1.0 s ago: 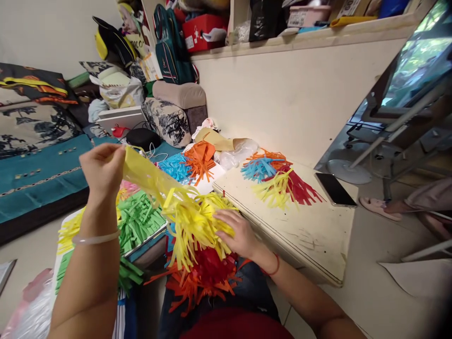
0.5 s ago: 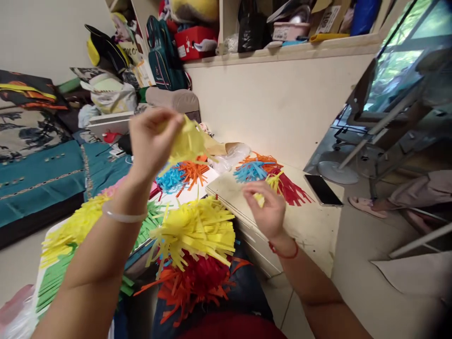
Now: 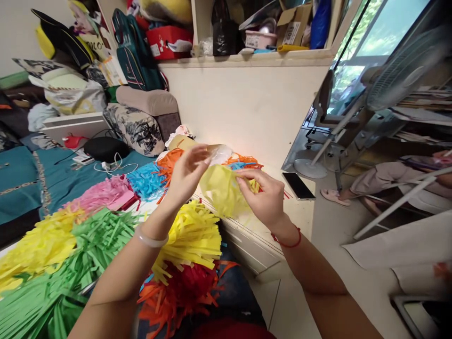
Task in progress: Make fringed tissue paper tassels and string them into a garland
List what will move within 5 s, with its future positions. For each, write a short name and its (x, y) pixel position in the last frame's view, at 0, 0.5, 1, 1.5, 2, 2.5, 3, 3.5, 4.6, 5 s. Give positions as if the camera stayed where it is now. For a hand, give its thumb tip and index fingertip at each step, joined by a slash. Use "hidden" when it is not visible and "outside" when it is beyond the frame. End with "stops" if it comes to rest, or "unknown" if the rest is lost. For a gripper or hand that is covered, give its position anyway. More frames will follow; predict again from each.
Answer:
yellow fringed tissue sheet: (222, 188) (240, 179) (217, 177) (258, 221) (257, 217) (251, 215) (254, 214) (254, 216) (260, 226) (258, 225)
left hand: (208, 160)/(207, 155) (237, 184)/(232, 188) (193, 182)/(194, 183) (248, 234)/(248, 234) (246, 224)/(245, 229) (238, 211)/(234, 215) (246, 224)/(251, 216) (243, 230)/(248, 218) (254, 231)/(254, 226) (245, 230)/(248, 226)
right hand: (241, 179)/(234, 178) (246, 182)/(244, 169) (241, 174)/(224, 161) (285, 230)/(276, 210) (267, 223)/(264, 227) (261, 213)/(264, 217) (260, 212)/(268, 217) (260, 212)/(269, 215) (263, 229)/(259, 226) (265, 233)/(262, 232)

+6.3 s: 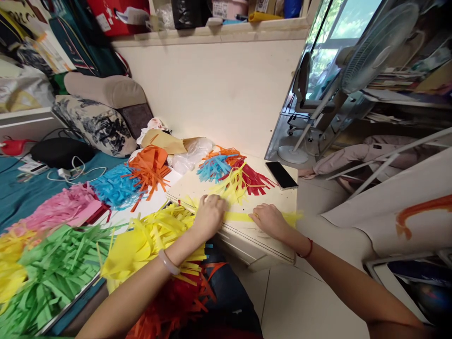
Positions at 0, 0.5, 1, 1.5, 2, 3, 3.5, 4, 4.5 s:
left hand: (225, 213)/(228, 208) (237, 225)/(243, 219) (238, 219)/(239, 219) (235, 217)/(235, 221) (231, 219)/(232, 219) (225, 219)/(232, 217) (232, 216)/(230, 218) (229, 217)/(229, 219) (224, 213)/(223, 215)
right hand: (251, 214)/(256, 218) (251, 220)/(249, 216) (249, 219)/(249, 219) (248, 219)/(250, 222) (253, 218)/(254, 222) (253, 223)/(238, 218) (241, 215)/(239, 215) (250, 217)/(252, 220) (253, 213)/(254, 217)

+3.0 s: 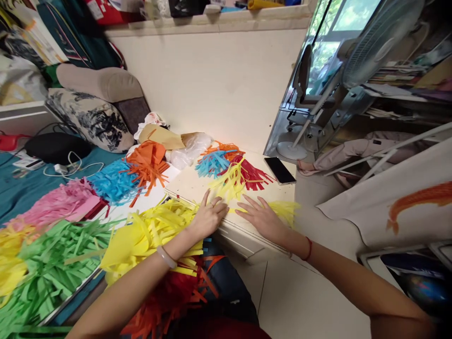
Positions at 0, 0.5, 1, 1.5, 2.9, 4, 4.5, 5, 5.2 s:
yellow fringed tissue sheet: (233, 211) (236, 210) (239, 212) (237, 211) (223, 220) (168, 227) (167, 231) (166, 229) (172, 230)
left hand: (224, 214)/(231, 212) (231, 211)/(229, 214) (228, 212)/(228, 214) (223, 208)/(222, 211) (214, 187)/(216, 184) (177, 194)/(183, 201) (180, 194)/(184, 201) (175, 192)/(184, 197) (179, 193)/(187, 200)
right hand: (252, 218)/(237, 214) (239, 211)/(238, 211) (249, 212)/(250, 215) (252, 208)/(252, 213) (209, 202)/(206, 207) (180, 152)/(183, 148) unknown

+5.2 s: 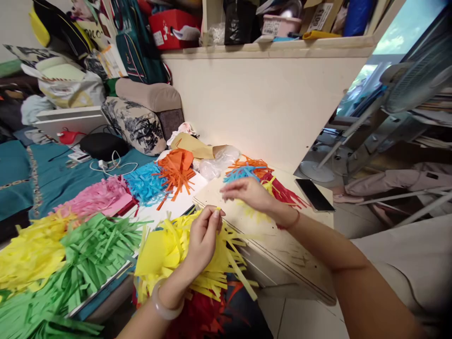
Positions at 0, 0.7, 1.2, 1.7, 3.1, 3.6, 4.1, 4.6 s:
yellow fringed tissue sheet: (218, 254) (232, 254) (236, 260) (237, 209) (249, 178) stops
stack of pink fringed tissue: (97, 198) (97, 198) (97, 198) (97, 198) (86, 180) (245, 233) (234, 289) (240, 284)
left hand: (220, 211)/(224, 217) (240, 234)/(243, 230) (253, 235)/(253, 230) (242, 218)/(236, 199) (88, 165)/(80, 169) (216, 221)/(214, 213) (234, 249)/(227, 227) (231, 248)/(227, 225)
right hand: (220, 189)/(217, 186) (247, 234)/(247, 228) (257, 233)/(254, 234) (264, 182)/(259, 185) (261, 186)/(258, 178) (219, 243)/(219, 234) (240, 250)/(235, 249) (239, 259)/(238, 258)

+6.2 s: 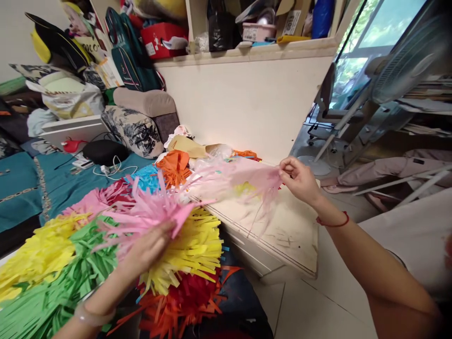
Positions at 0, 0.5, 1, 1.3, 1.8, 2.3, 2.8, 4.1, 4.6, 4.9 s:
stack of pink fringed tissue: (147, 218) (161, 230) stops
pink fringed tissue sheet: (237, 183) (252, 203) (256, 204) (256, 210) (258, 215) (252, 214) (265, 213) (255, 208) (261, 208) (261, 208)
left hand: (164, 236)/(167, 235) (247, 197)/(247, 192) (244, 215)/(244, 221) (252, 227)/(253, 228) (245, 215)/(240, 221) (239, 207)/(234, 211) (252, 222)/(254, 220) (241, 213)/(238, 218) stops
right hand: (278, 172)/(281, 171) (260, 192)/(257, 181) (306, 185)/(293, 174) (268, 234)/(259, 213) (269, 212)/(276, 222) (265, 209)/(271, 216) (275, 206)/(275, 204) (273, 207)/(271, 198) (281, 209)/(289, 202) (257, 217)/(250, 207)

